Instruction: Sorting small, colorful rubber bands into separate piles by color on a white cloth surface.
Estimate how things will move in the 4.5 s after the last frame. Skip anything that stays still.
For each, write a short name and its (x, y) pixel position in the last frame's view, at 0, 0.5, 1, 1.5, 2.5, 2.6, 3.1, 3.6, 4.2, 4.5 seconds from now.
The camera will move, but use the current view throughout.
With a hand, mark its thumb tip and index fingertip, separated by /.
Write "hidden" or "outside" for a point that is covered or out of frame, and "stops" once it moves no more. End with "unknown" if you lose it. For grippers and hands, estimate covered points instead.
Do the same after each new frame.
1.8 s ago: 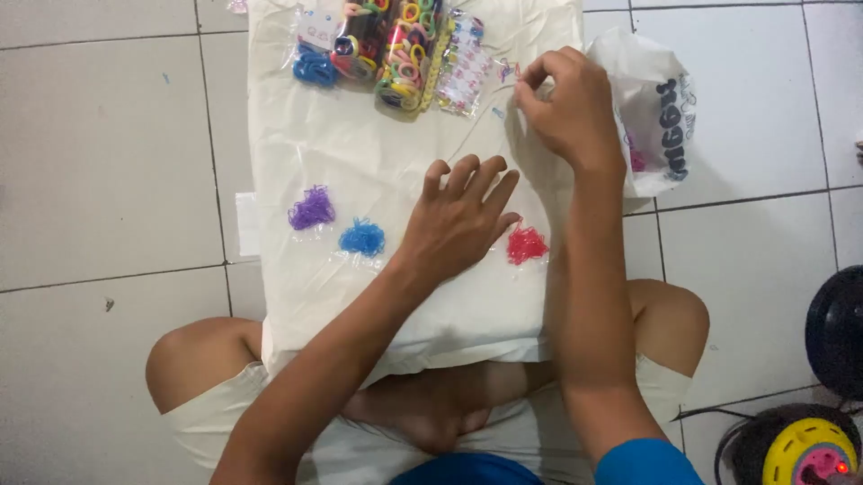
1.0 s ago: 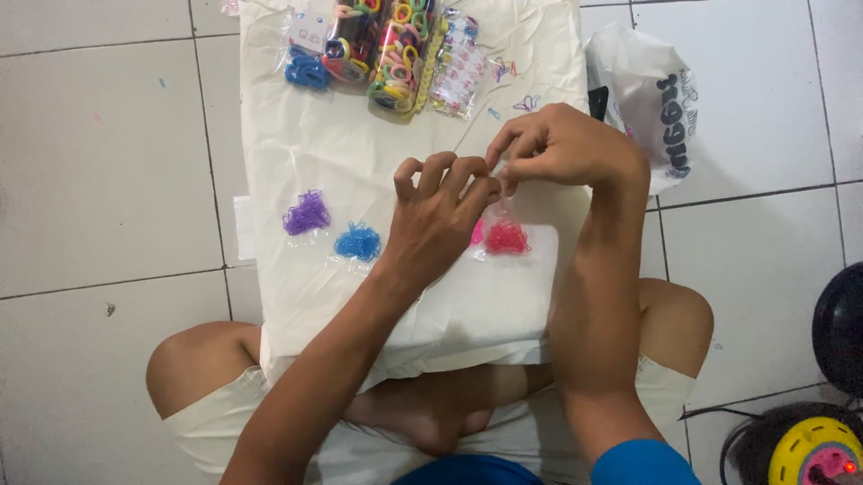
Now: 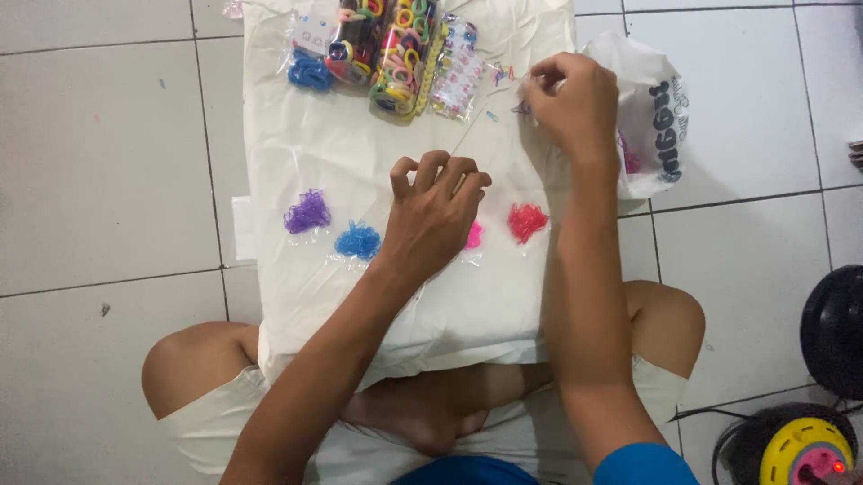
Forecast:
small clear bag of red rubber bands: (526, 220) (510, 208) (483, 188) (473, 184) (472, 189) (473, 185) (507, 225) (493, 255) stops
tiny blue rubber band: (492, 117) (492, 117) (492, 117) (492, 117) (492, 117) (492, 117) (492, 117) (492, 117) (487, 119) (459, 130)
left hand: (474, 188)/(480, 183) (480, 186)/(482, 184) (460, 175)/(456, 175) (456, 170)/(453, 170) (461, 168)/(457, 171) (458, 169)/(454, 169) (500, 223)/(507, 215) (481, 192)/(484, 193) (366, 165)/(373, 139) (279, 136)/(279, 107)
right hand: (532, 85)/(536, 77) (520, 76)/(529, 79) (516, 74)/(522, 75) (522, 79)/(528, 75) (501, 109)/(493, 116) (549, 73)/(536, 65) (541, 113)/(533, 102) (512, 119)/(508, 109) (501, 122)/(501, 114) (470, 128)/(472, 119)

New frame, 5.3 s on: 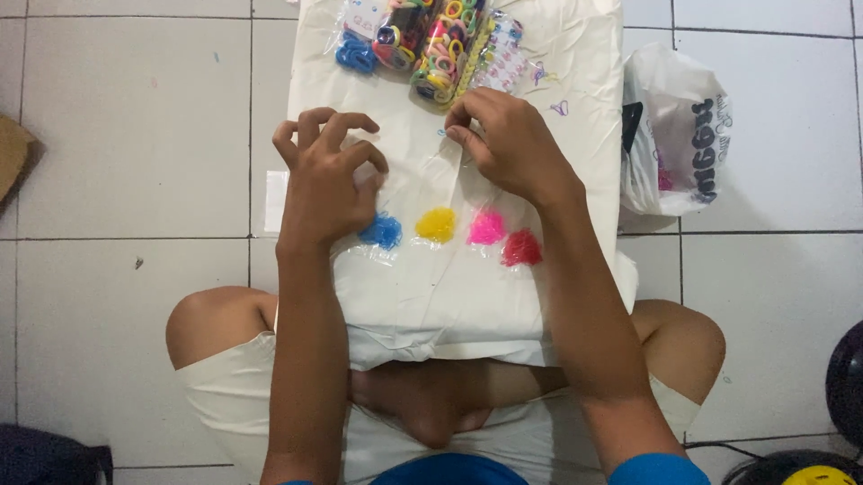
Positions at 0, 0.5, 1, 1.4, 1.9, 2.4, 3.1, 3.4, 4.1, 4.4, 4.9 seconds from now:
small clear bag of blue rubber bands: (382, 230) (393, 187) (397, 187) (404, 189) (408, 179) (390, 173) (390, 180) stops
small clear bag of purple rubber bands: (353, 176) (353, 176) (353, 176) (353, 176) (353, 176) (353, 176) (353, 176) (353, 176) (355, 174) (362, 178) (372, 183)
tiny blue rubber band: (441, 132) (430, 135) (429, 138) (423, 162) hidden hidden hidden hidden hidden hidden hidden
tiny purple rubber band: (560, 108) (560, 108) (560, 108) (560, 108) (560, 108) (563, 111) hidden hidden (481, 93) (414, 148) hidden
left hand: (374, 180)/(376, 180) (393, 146)/(378, 124) (401, 140)/(391, 132) (410, 145)/(404, 137) (414, 149)/(412, 128) (401, 156)/(402, 122) (423, 135)/(432, 117) (304, 124)/(278, 108) (348, 132)/(356, 140) (415, 143)/(405, 151) (416, 149)/(407, 160)
right hand: (453, 133)/(458, 128) (443, 138)/(446, 134) (438, 142)/(438, 140) (435, 158)/(429, 156) (427, 143)/(416, 146) (581, 103)/(577, 95) (564, 117)/(571, 121) (523, 104)/(528, 102) (479, 105)/(485, 102) (422, 156)/(423, 149) (429, 155)/(413, 158)

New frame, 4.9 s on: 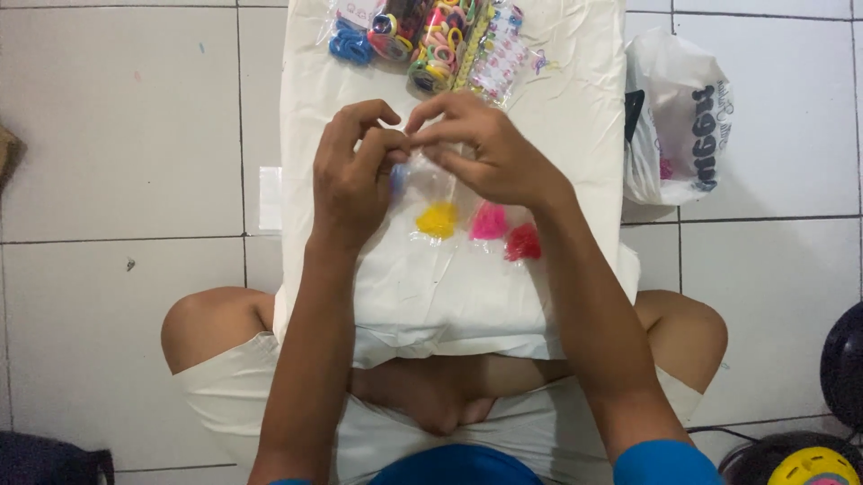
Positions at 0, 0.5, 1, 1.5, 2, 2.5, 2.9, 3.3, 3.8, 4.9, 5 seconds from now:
small clear bag of purple rubber bands: (364, 179) (374, 184) (374, 187) (377, 189) (387, 194) (395, 192) (365, 179) (349, 185) (330, 192) stops
left hand: (410, 142)/(400, 154) (363, 126)/(369, 130) (370, 127)/(371, 135) (377, 130)/(377, 136) (395, 139)/(398, 142) (416, 147)/(410, 160) (348, 121)/(354, 125) (327, 120)/(331, 106) (484, 174)/(478, 152) (486, 168)/(484, 166) (487, 171)/(485, 166)
right hand: (423, 148)/(407, 151) (541, 74)/(546, 43) (552, 63)/(552, 55) (561, 52)/(558, 41) (417, 145)/(415, 142) (418, 149)/(413, 158) (542, 75)/(551, 52) (540, 68)/(544, 70) (548, 67)/(555, 69) (580, 75)/(570, 46) (580, 76)/(572, 48)

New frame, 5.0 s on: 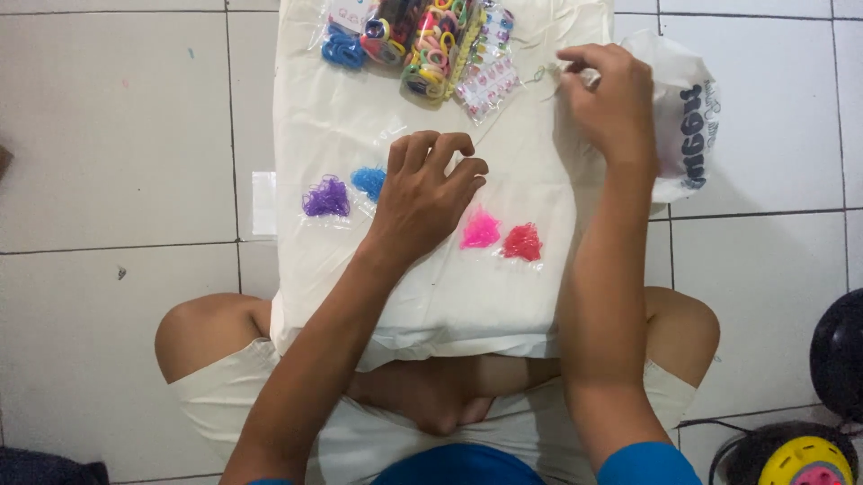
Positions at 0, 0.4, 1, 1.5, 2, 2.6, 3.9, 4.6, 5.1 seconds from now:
left hand: (479, 176)/(477, 170) (414, 171)/(426, 143) (405, 159)/(416, 144) (431, 173)/(433, 174) (432, 159)/(432, 161) (435, 157)/(433, 159) (382, 152)/(388, 153) (382, 146)/(389, 150) (382, 142)/(392, 146)
right hand: (569, 80)/(561, 52) (548, 81)/(546, 77) (546, 78)/(548, 73) (473, 146)/(472, 138) (477, 119)/(472, 105) (538, 96)/(548, 97) (412, 170)/(416, 164) (678, 111)/(668, 108) (612, 174)/(612, 161)

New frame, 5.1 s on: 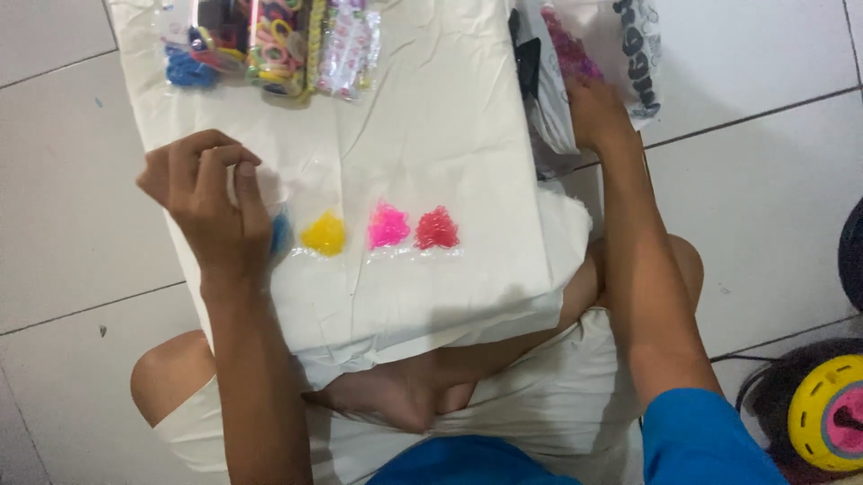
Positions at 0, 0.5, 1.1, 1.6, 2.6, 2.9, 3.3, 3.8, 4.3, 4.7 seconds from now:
clump of mixed-color rubber bands: (577, 65) (568, 97) (565, 97) (571, 93) (585, 95) (587, 95) (615, 67) outside outside (367, 12)
left hand: (244, 160)/(255, 162) (232, 170)/(242, 171) (233, 168)/(242, 171) (233, 167)/(242, 172) (235, 166)/(243, 173) (240, 170)/(246, 175) (245, 173)/(250, 176) stops
right hand: (568, 108)/(566, 92) (528, 113)/(552, 97) (561, 122)/(564, 95) (568, 114)/(569, 81) (576, 94)/(580, 81) (568, 106)/(574, 86) (598, 91)/(594, 66) outside outside (385, 16)/outside

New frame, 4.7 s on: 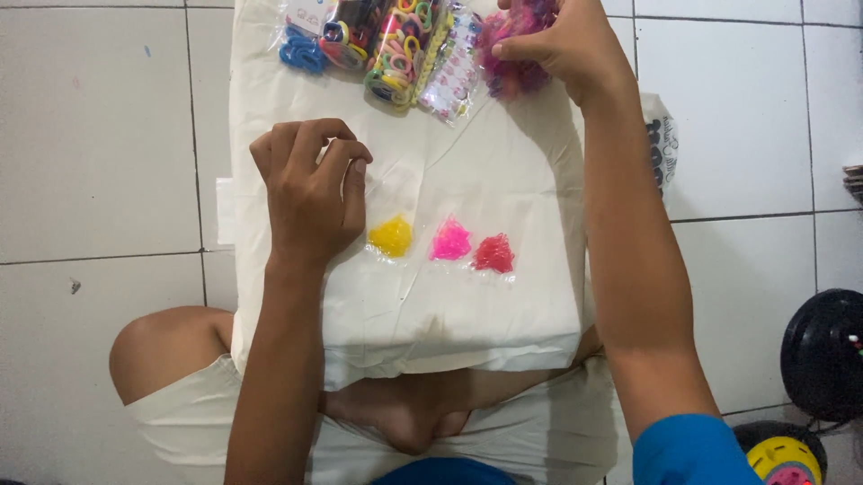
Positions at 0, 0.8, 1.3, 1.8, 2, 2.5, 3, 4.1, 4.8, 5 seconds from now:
small clear bag of pink rubber bands: (450, 241) (450, 241) (450, 241) (450, 241) (449, 236) (440, 224) (428, 266) (446, 248) stops
left hand: (359, 160)/(364, 165) (361, 161)/(366, 166) (393, 191)/(393, 160) (406, 192)/(412, 157) (393, 192)/(398, 140) (434, 251)/(419, 198) (456, 269)/(445, 214) (462, 236)/(454, 193) (475, 242)/(465, 199) (476, 241)/(465, 198)
right hand: (499, 57)/(512, 9) (577, 25)/(538, 9) (569, 70)/(559, 46) (487, 166)/(485, 146) (444, 188)/(456, 185) (462, 196)/(471, 193) (446, 253)/(449, 246) (530, 210)/(538, 199) (531, 106)/(537, 101) (535, 111)/(535, 112)

